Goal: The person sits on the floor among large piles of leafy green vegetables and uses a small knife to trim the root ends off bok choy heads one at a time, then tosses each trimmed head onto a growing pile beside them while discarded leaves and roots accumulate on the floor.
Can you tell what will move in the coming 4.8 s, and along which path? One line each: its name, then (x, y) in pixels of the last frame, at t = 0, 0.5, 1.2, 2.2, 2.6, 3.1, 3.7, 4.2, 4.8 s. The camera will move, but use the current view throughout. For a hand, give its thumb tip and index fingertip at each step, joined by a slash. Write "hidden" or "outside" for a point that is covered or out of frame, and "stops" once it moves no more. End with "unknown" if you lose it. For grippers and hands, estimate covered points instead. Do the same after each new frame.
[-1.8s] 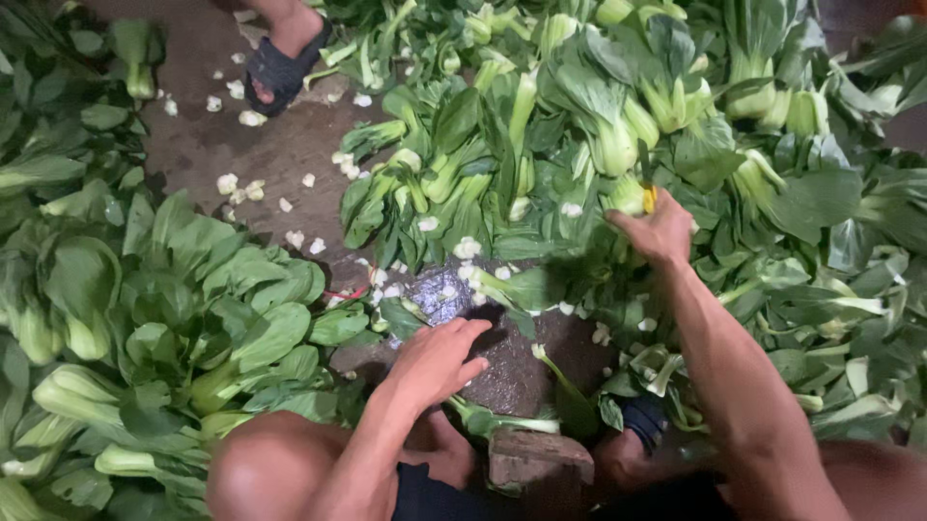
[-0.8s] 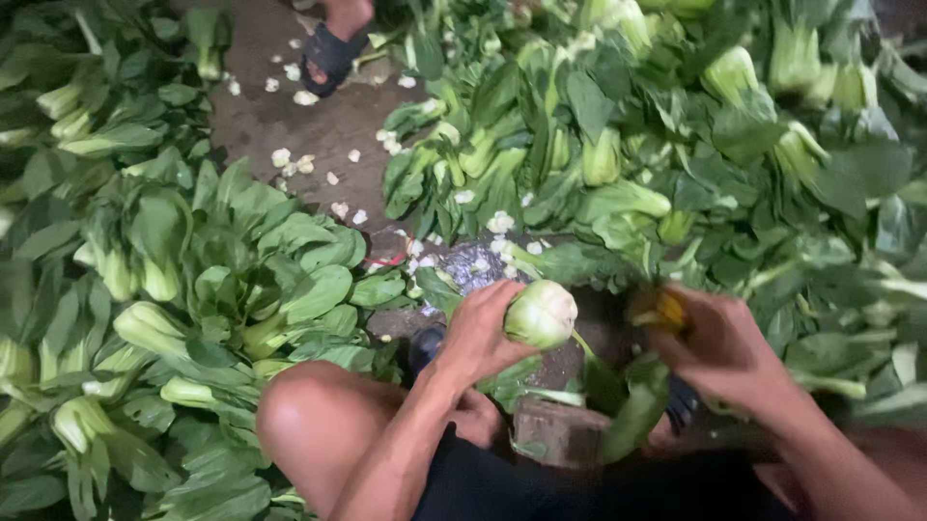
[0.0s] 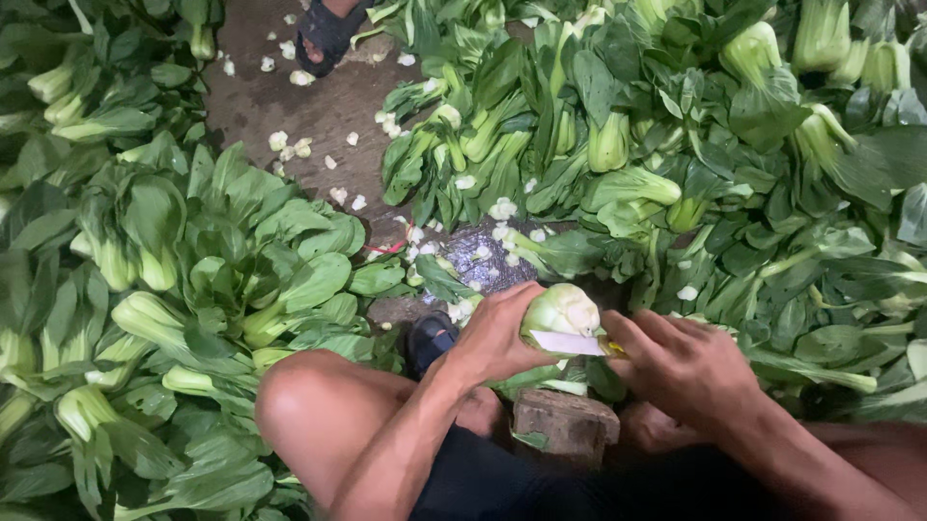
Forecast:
yellow-handled knife: (594, 346) (627, 309) (673, 193) (664, 209) (660, 218) (719, 279) (628, 319) (597, 347) (624, 329)
large bok choy head: (561, 320) (576, 353) (554, 353) (116, 367) hidden hidden hidden hidden hidden
medium bok choy head: (637, 188) (637, 188) (629, 193) (466, 200) (466, 200) (519, 231) (570, 346) (567, 335) (588, 346)
left hand: (559, 356)/(553, 302) (561, 403)/(589, 355) (556, 385)/(564, 337) (64, 360)/(58, 348) (327, 251)/(338, 232) (502, 250)/(504, 217) (544, 365)/(575, 319) (577, 364)/(566, 320) (586, 379)/(577, 330)
right hand: (615, 369)/(611, 316) (606, 341)/(577, 303) (655, 207)/(668, 182) unknown

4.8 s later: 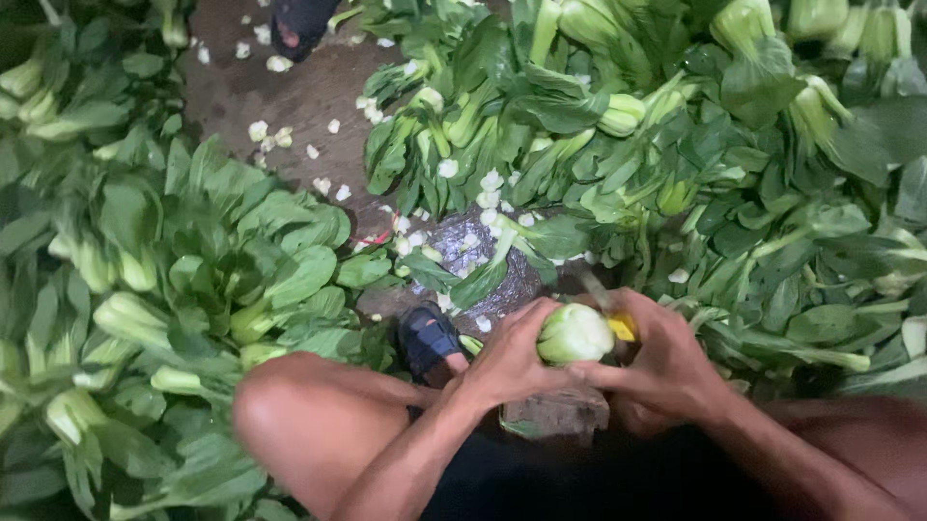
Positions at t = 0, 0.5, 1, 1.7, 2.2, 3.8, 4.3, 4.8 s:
yellow-handled knife: (613, 316) (628, 187) (646, 98) (635, 297) (641, 319) hidden (701, 239) (597, 111)
medium bok choy head: (575, 334) (571, 310) (562, 336) (561, 396) (575, 414) hidden hidden hidden
plump bok choy head: (618, 114) (618, 114) (612, 110) (560, 310) (579, 325) hidden hidden hidden
left hand: (575, 367)/(566, 317) (597, 348)/(574, 300) (577, 357)/(567, 313) (565, 380)/(571, 359) (574, 403)/(598, 380) outside (472, 270)/(463, 227) (512, 324)/(520, 278)
right hand: (587, 375)/(594, 300) (608, 223)/(613, 197) (609, 135)/(641, 109) (580, 368)/(606, 293) (616, 363)/(611, 303) unknown

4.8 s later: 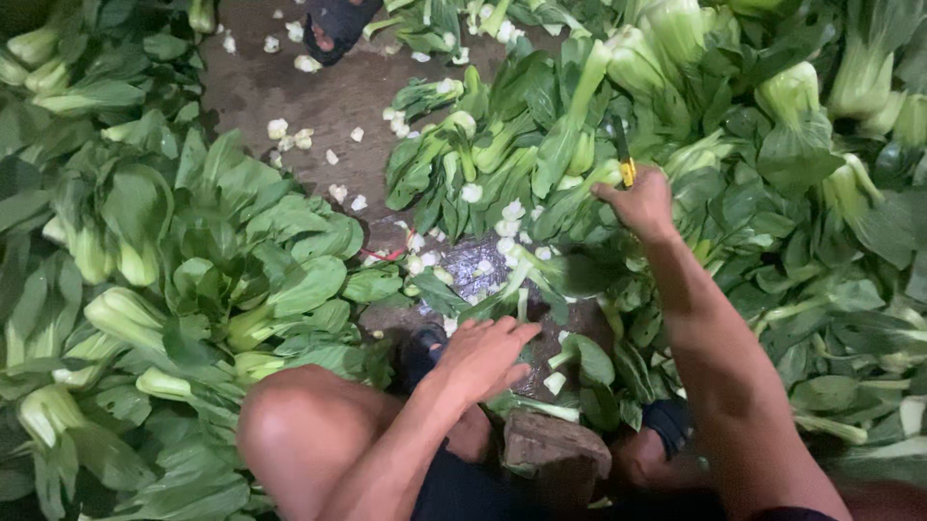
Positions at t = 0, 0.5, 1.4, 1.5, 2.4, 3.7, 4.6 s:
yellow-handled knife: (626, 162) (597, 318) (633, 336) (653, 360) (731, 253) (682, 369) (669, 282)
small bok choy head: (601, 181) (555, 329) (560, 394) (563, 387) (553, 382) (538, 406) (478, 300)
pale bok choy head: hidden hidden hidden hidden (703, 248) (592, 395) (505, 277)
left hand: (524, 372)/(536, 324) (562, 360)/(557, 308) (552, 415)/(564, 386) (558, 415)/(568, 383) (583, 397)/(575, 367) (567, 431)/(573, 380) (493, 287)/(491, 264)
right hand: (605, 188)/(620, 184) (569, 352)/(587, 308) (634, 409)/(632, 359) (625, 388)/(626, 348) (688, 245)/(731, 247) (639, 399)/(641, 351) (617, 270)/(631, 245)

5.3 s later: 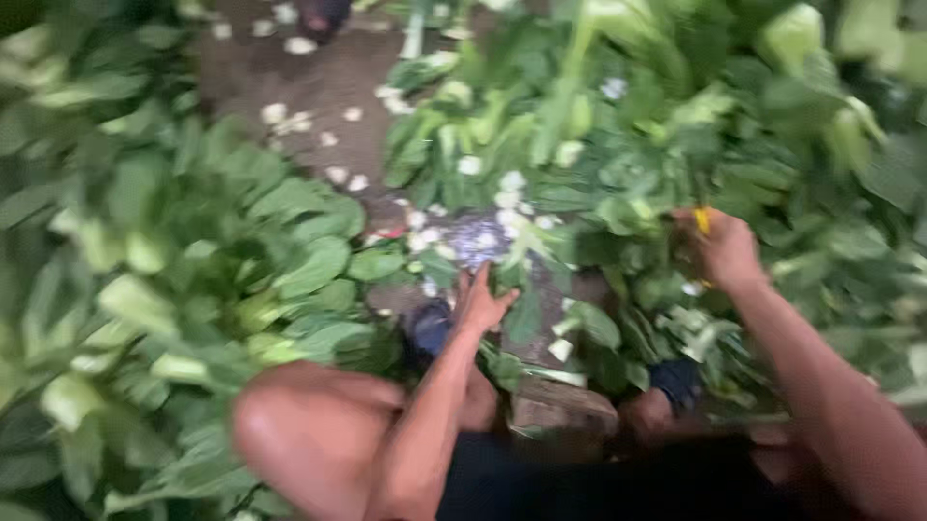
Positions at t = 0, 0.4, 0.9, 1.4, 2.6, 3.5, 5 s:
yellow-handled knife: (701, 213) (661, 232) (654, 313) (588, 367) (677, 252) (680, 333) (695, 267)
slender bok choy head: hidden (634, 228) (578, 317) (569, 348) (547, 336) (535, 337) (461, 296)
leafy bok choy head: hidden hidden hidden hidden (648, 267) (585, 323) (480, 273)
left hand: (521, 292)/(487, 259) (689, 402)/(699, 370) (580, 342)/(587, 320) (559, 372)/(576, 363) (576, 340)/(568, 328) (579, 350)/(562, 303) (471, 274)/(461, 264)
right hand: (679, 225)/(676, 226) (643, 248)/(660, 223) (614, 349)/(617, 310) (647, 400)/(617, 363) (646, 250)/(674, 248) (660, 358)/(679, 318) (653, 256)/(663, 234)

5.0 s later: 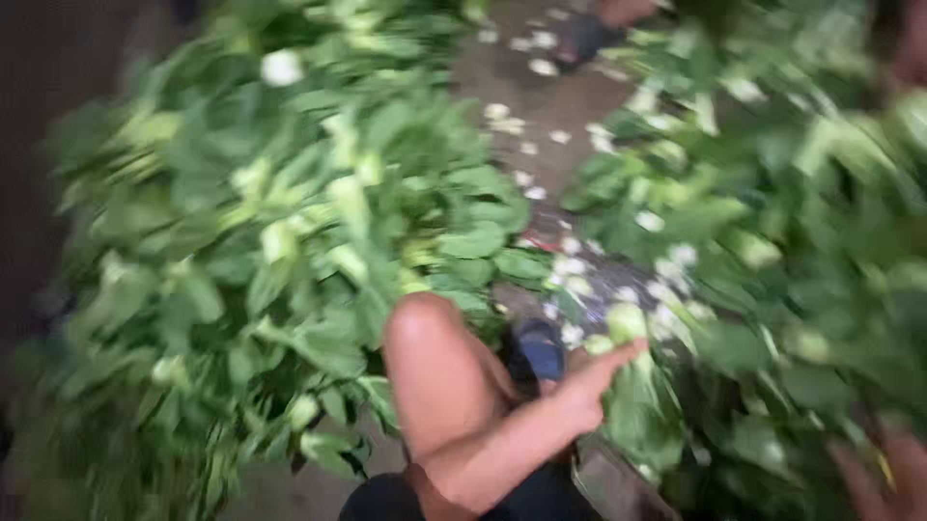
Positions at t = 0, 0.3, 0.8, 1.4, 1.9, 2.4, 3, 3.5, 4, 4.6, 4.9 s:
yellow-handled knife: (882, 463) (890, 442) (902, 408) (840, 382) (803, 482) (722, 456) (738, 451) (793, 427) (807, 421) (874, 404) (856, 410)
large round bok choy head: hidden hidden (854, 377) (809, 368) (713, 443) (721, 424) (704, 399) (697, 406) (705, 422) (644, 333) (670, 359)
left hand: (624, 331)/(610, 318) (311, 29)/(315, 26) (640, 394)/(650, 358) (689, 410)/(700, 338) (687, 462)/(699, 395) (697, 446)/(706, 386) (672, 425)/(687, 370) (666, 429)/(684, 379) (663, 435)/(685, 389) (642, 368)/(638, 363) (665, 403)/(655, 391)
right hand: (830, 422)/(853, 407) (824, 371)/(845, 376) (872, 413)/(872, 402) (778, 402)/(827, 360) (724, 494)/(772, 463) (739, 497)/(752, 455) (768, 463)/(771, 443) (790, 456)/(805, 440) (810, 483)/(832, 453) (862, 407)/(866, 412) (815, 400)/(847, 405)

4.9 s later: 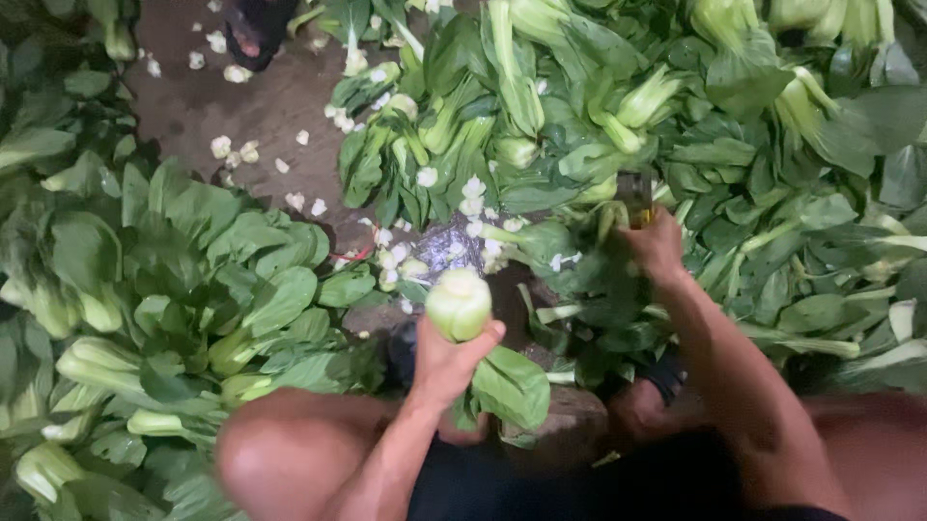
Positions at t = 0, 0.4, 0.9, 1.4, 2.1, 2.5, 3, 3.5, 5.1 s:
yellow-handled knife: (642, 211) (633, 236) (616, 279) (556, 350) (580, 337) (639, 229) (616, 224) (615, 315) hidden
large round bok choy head: (461, 307) (87, 292) outside outside outside outside outside outside hidden
small green bok choy head: (611, 220) (587, 245) (543, 289) (523, 337) (531, 358) (515, 331) (522, 333) (518, 365) hidden
small green bok choy head: hidden hidden hidden hidden hidden hidden (587, 238) (548, 344) hidden
left hand: (497, 329)/(487, 323) (145, 291)/(159, 258) (552, 332)/(546, 285) (533, 361)/(519, 316) (555, 397)/(530, 338) (534, 350)/(512, 317) (540, 335)/(537, 303) (543, 371)/(522, 325) outside
right hand: (615, 223)/(635, 211) (577, 206)/(590, 198) (583, 299)/(579, 261) (581, 369)/(563, 322) (564, 369)/(564, 346) (614, 241)/(626, 241) (582, 244)/(594, 234) (578, 337)/(569, 314) unknown

